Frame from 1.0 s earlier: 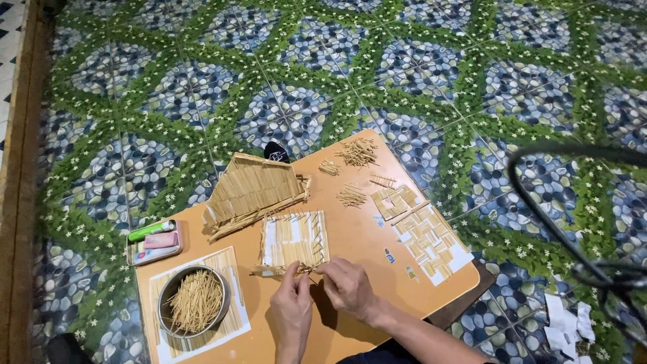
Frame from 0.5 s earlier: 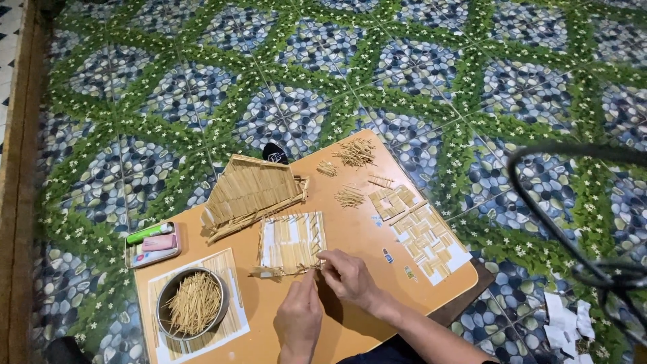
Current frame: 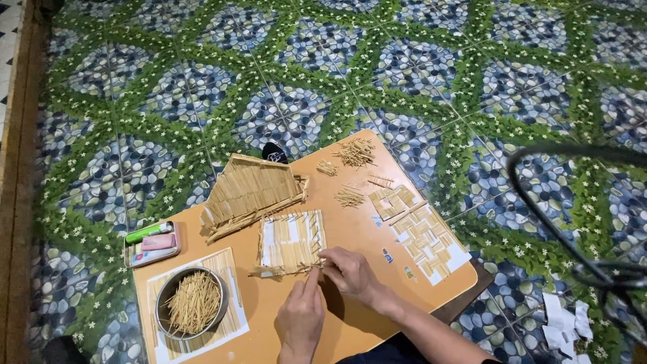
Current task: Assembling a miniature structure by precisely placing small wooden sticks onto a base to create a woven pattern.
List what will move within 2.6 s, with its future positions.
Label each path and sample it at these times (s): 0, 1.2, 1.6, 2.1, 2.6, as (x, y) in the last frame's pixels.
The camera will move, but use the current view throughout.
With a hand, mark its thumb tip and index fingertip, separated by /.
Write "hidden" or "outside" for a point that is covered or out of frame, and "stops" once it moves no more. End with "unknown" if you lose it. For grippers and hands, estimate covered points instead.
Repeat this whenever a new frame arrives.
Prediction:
right hand: (326, 269)/(321, 256) (323, 260)/(325, 259) (324, 257)/(323, 254) (324, 252)/(326, 255) (326, 250)/(325, 258)

